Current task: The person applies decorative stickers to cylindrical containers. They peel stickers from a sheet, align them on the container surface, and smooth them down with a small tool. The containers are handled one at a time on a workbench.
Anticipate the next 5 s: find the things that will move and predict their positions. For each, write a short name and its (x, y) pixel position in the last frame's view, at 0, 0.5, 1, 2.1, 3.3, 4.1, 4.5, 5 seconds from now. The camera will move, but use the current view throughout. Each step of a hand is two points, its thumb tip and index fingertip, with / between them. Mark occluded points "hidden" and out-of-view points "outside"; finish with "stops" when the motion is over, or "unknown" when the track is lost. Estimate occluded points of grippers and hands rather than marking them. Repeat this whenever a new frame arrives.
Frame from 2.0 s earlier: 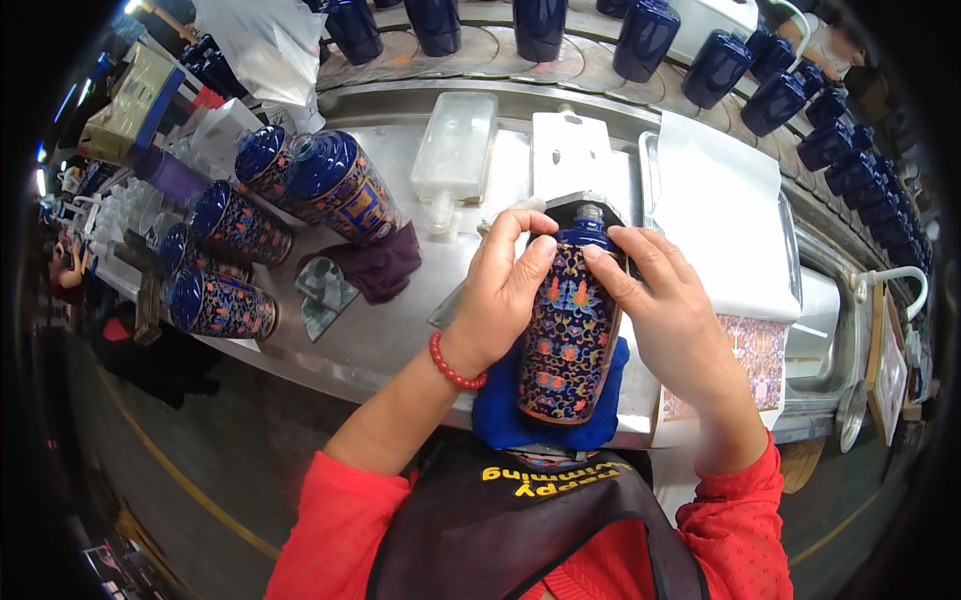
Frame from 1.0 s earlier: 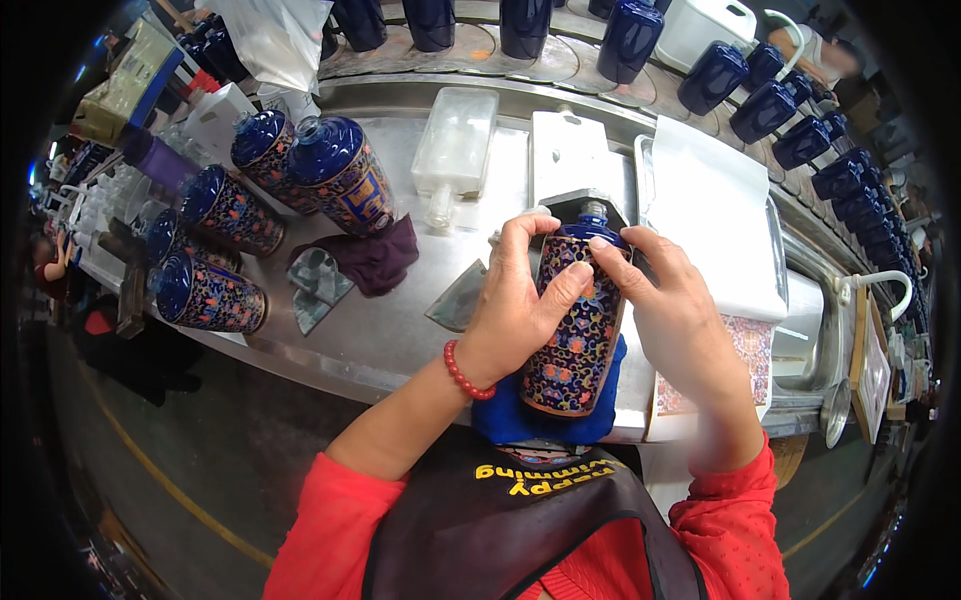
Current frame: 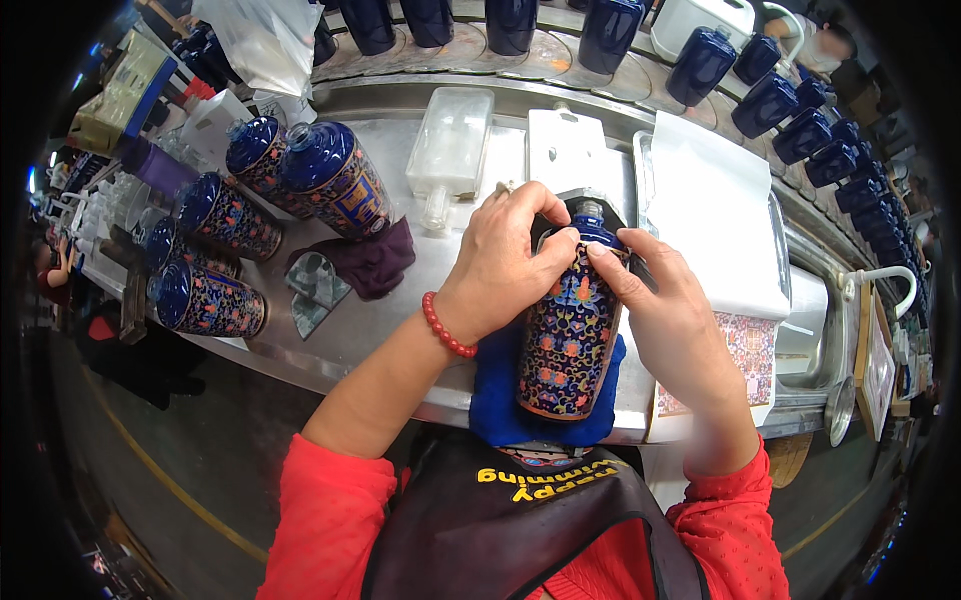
left hand: (563, 235)/(556, 218) (539, 202)/(538, 212) (548, 299)/(549, 245) (579, 343)/(560, 240) (554, 249)/(561, 236) (562, 229)/(562, 218) stops

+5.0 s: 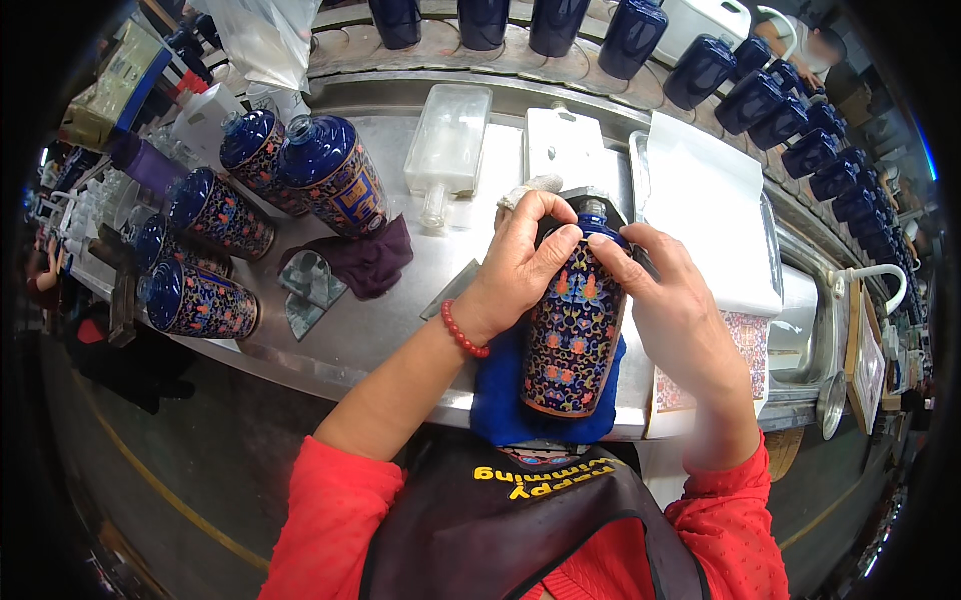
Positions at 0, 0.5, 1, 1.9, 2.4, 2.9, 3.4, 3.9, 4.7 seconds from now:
left hand: (573, 234)/(571, 216) (551, 251)/(550, 215) (600, 345)/(583, 227) (601, 368)/(561, 236) (597, 392)/(558, 265) (605, 375)/(565, 254) (601, 370)/(563, 244) (613, 411)/(604, 281) (589, 409)/(556, 291)
right hand: (639, 292)/(598, 240) (650, 292)/(608, 240) (649, 293)/(610, 240) (645, 298)/(607, 240) (631, 315)/(596, 264) (630, 315)/(596, 263) (630, 316)/(596, 262) (636, 311)/(607, 252) (625, 341)/(590, 292)

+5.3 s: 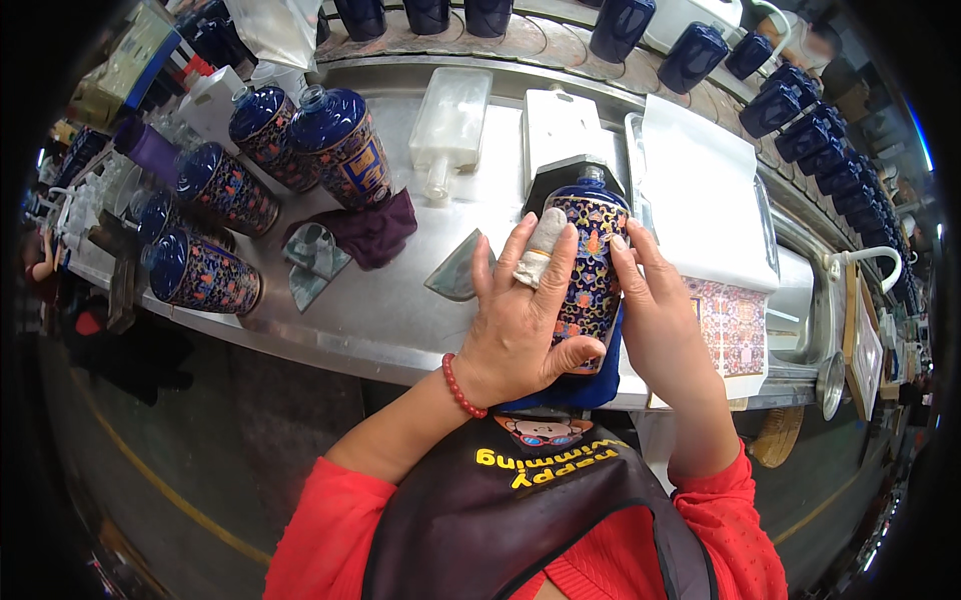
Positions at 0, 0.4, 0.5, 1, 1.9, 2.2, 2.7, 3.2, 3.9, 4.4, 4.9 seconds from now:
black scraper with tan edge: hidden hidden hidden hidden hidden hidden hidden hidden hidden (613, 278) (636, 343)
left hand: (607, 359)/(568, 228) (585, 369)/(551, 221) (593, 376)/(557, 233) (587, 363)/(554, 244) (581, 358)/(567, 268) unknown
right hand: (633, 296)/(614, 239) (634, 295)/(617, 237) (634, 294)/(618, 237) (629, 315)/(601, 263) (628, 316)/(592, 266) (629, 316)/(593, 267) (628, 317)/(593, 269) (629, 316)/(592, 267) (629, 314)/(595, 265) (630, 299)/(610, 275) (625, 337)/(628, 319)

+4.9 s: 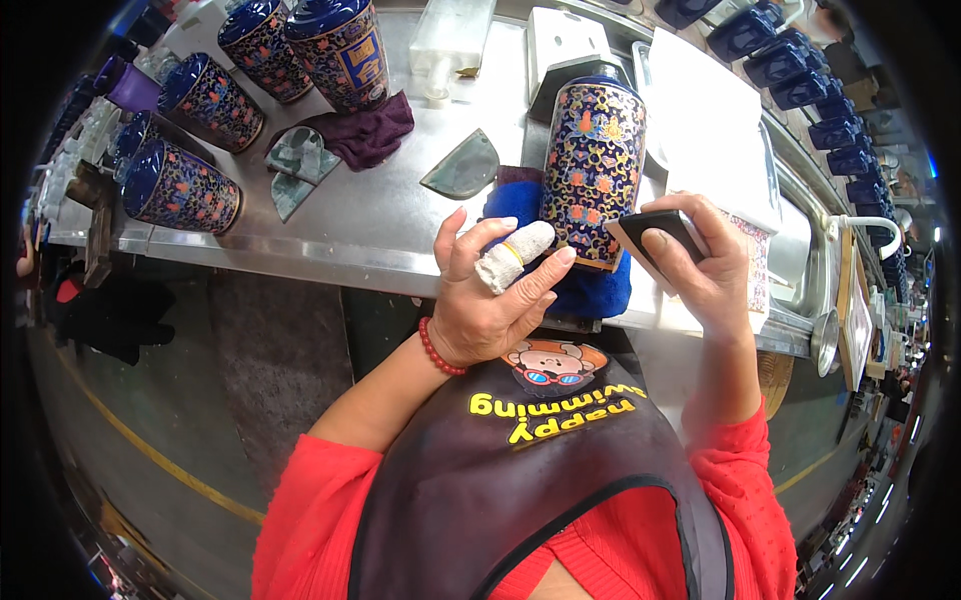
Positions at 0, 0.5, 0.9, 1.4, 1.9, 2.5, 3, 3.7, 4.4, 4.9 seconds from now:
black scraper with tan edge: (655, 243) (656, 252) (654, 251) (649, 250) (653, 249) (592, 176) (613, 229) (608, 260) (602, 274) (593, 279)
left hand: (545, 291)/(565, 253) (556, 298)/(568, 253) (577, 342)/(563, 248) (576, 340)/(552, 248) (577, 350)/(576, 273) (580, 266)/(542, 165) (582, 268)/(546, 161) (576, 263)/(540, 154) (584, 262)/(562, 151) (587, 264)/(562, 146)
right hand: (644, 236)/(645, 218) (646, 243)/(648, 226) (645, 243)/(648, 228) (641, 242)/(643, 231) (646, 234)/(649, 217) (612, 209)/(594, 188) (625, 287)/(617, 269) (614, 306)/(604, 289) (610, 309)/(600, 291) (603, 316)/(592, 296)

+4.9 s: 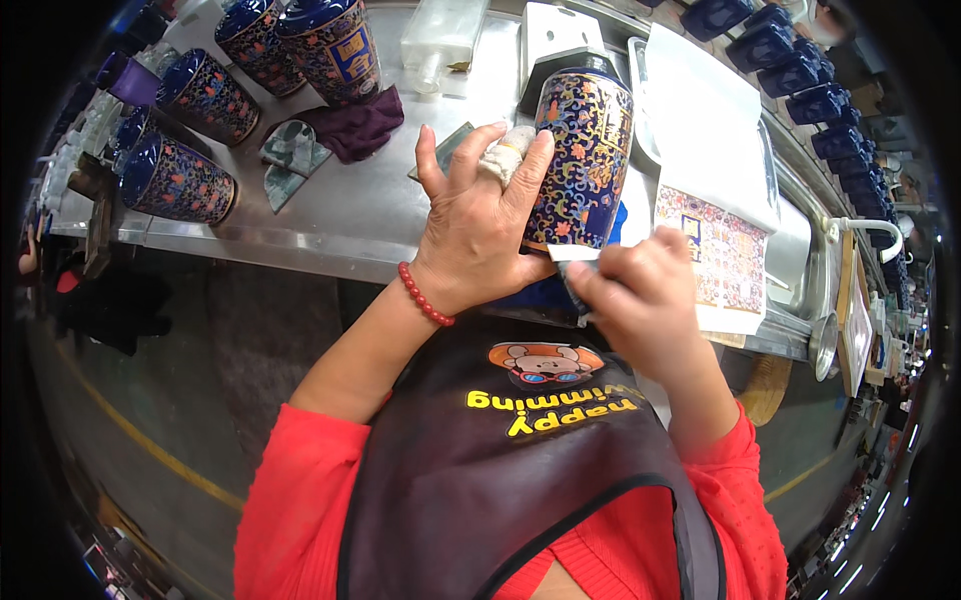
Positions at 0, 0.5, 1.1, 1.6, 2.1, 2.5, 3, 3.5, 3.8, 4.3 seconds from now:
black scraper with tan edge: (577, 271) (572, 286) (637, 274) (623, 245) (622, 242) (621, 242) (624, 241) stops
left hand: (573, 257)/(547, 137) (553, 252)/(549, 134) (549, 269)/(575, 206) (546, 302)/(522, 214) (545, 320)/(535, 242) (540, 318)/(526, 240) (548, 330)/(549, 265) (549, 323)/(551, 262) (529, 305)/(524, 241) (524, 292)/(519, 231)
right hand: (588, 310)/(575, 288) (586, 300)/(576, 282) (627, 280)/(640, 258) (616, 233)/(624, 224) (616, 231)/(624, 222) stops

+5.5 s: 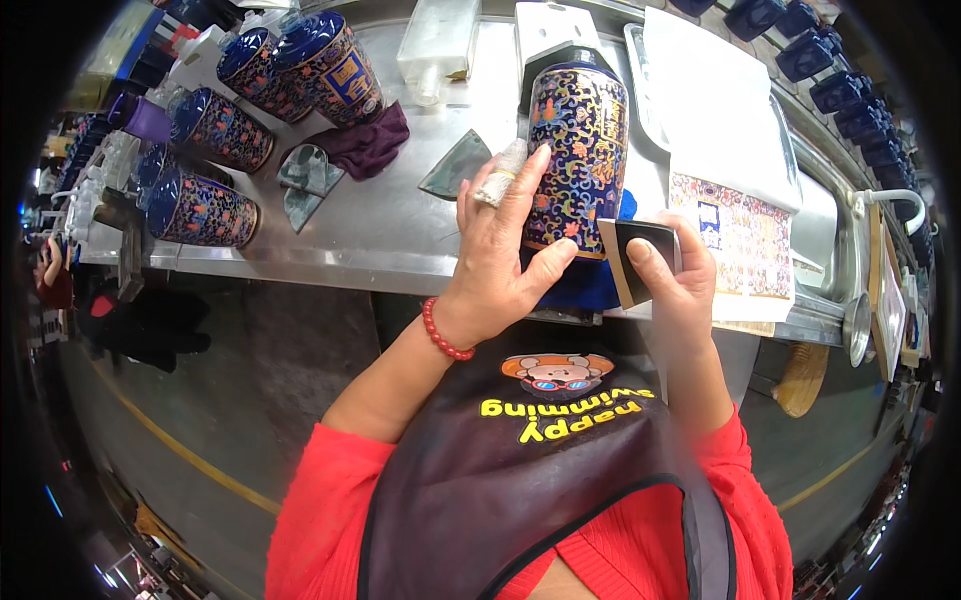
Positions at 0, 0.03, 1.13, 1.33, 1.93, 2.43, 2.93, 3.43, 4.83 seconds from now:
black scraper with tan edge: (637, 256) (637, 257) (595, 293) (627, 253) (635, 244) (638, 251) (663, 263) (645, 251) (627, 250)
left hand: (571, 250)/(544, 151) (570, 252)/(545, 152) (555, 241)/(535, 153) (574, 251)/(533, 145) (548, 295)/(575, 252) (527, 285)/(574, 255) (537, 252)/(531, 185) (557, 294)/(601, 275) (542, 306)/(539, 247)
right hand: (631, 241)/(634, 229) (631, 241)/(634, 229) (605, 296)/(599, 279) (617, 255)/(624, 238) (628, 234)/(631, 231) (630, 238)/(631, 234) (657, 248)/(657, 245) (647, 238)/(645, 227) (622, 240)/(616, 228)

